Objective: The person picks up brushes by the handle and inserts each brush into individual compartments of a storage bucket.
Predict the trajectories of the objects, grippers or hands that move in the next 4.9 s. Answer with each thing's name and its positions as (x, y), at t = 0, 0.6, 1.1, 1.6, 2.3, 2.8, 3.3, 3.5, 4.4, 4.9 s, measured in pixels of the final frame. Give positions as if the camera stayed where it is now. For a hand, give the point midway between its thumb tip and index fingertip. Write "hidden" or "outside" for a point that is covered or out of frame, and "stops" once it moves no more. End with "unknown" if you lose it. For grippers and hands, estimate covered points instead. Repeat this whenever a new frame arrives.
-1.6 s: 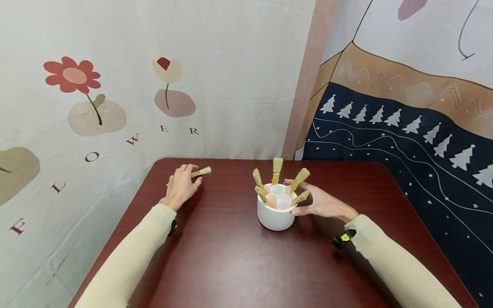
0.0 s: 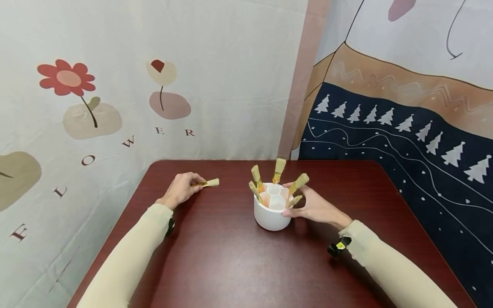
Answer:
small paintbrush with orange handle: (203, 185) (204, 186) (205, 187) (207, 188) (207, 187) (208, 186) (214, 185) (215, 185) (226, 184) (233, 184)
left hand: (196, 185) (201, 186) (200, 188) (202, 188) (202, 188) (204, 188) (211, 185) (212, 185) (221, 184) (227, 186)

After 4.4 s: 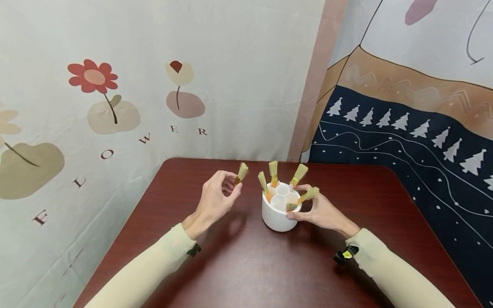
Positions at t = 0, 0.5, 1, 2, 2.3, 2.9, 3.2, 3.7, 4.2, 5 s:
small paintbrush with orange handle: (237, 181) (244, 182) (247, 183) (257, 180) (261, 183) (269, 191) (270, 195) (272, 200) stops
left hand: (232, 182) (238, 183) (240, 181) (248, 178) (253, 181) (259, 189) (260, 191) (262, 195) (262, 198) (260, 199)

